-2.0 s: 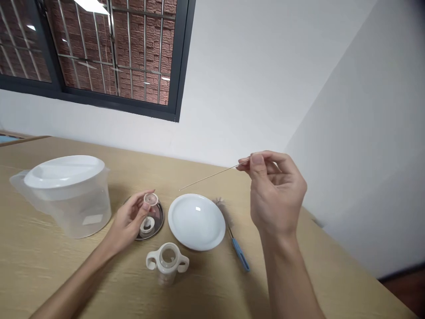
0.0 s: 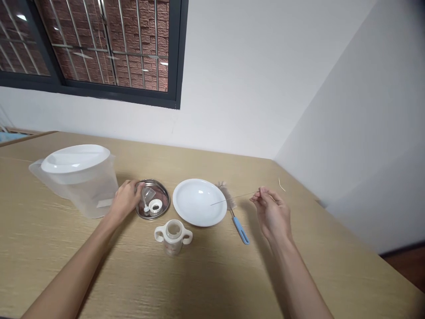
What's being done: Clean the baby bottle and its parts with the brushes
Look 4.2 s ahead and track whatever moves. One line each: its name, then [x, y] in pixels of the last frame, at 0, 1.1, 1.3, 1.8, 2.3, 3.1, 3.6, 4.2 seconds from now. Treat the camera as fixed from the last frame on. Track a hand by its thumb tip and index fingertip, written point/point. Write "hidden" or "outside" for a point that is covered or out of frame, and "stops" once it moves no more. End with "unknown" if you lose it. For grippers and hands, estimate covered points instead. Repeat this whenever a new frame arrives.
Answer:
thin wire straw brush: [234, 198] [186, 182] [198, 178] [229, 194] [231, 196] [210, 201] stops
blue-handled bottle brush: [233, 214] [233, 214] [233, 214] [233, 214] [233, 214] [233, 214] [233, 214] [244, 193]
left hand: [143, 183]/[142, 186] [139, 187]/[140, 190] [137, 190]/[139, 195] [139, 179]/[138, 187] [147, 182]/[141, 194] [156, 190]/[150, 199] [166, 232]/[177, 206] [171, 252]/[181, 220]
right hand: [259, 188]/[261, 190] [211, 179]/[212, 180] [225, 178]/[228, 178] [252, 190]/[252, 188] [253, 192]/[253, 189] [232, 198]/[229, 198] [232, 212]/[245, 220] [245, 198]/[250, 203]

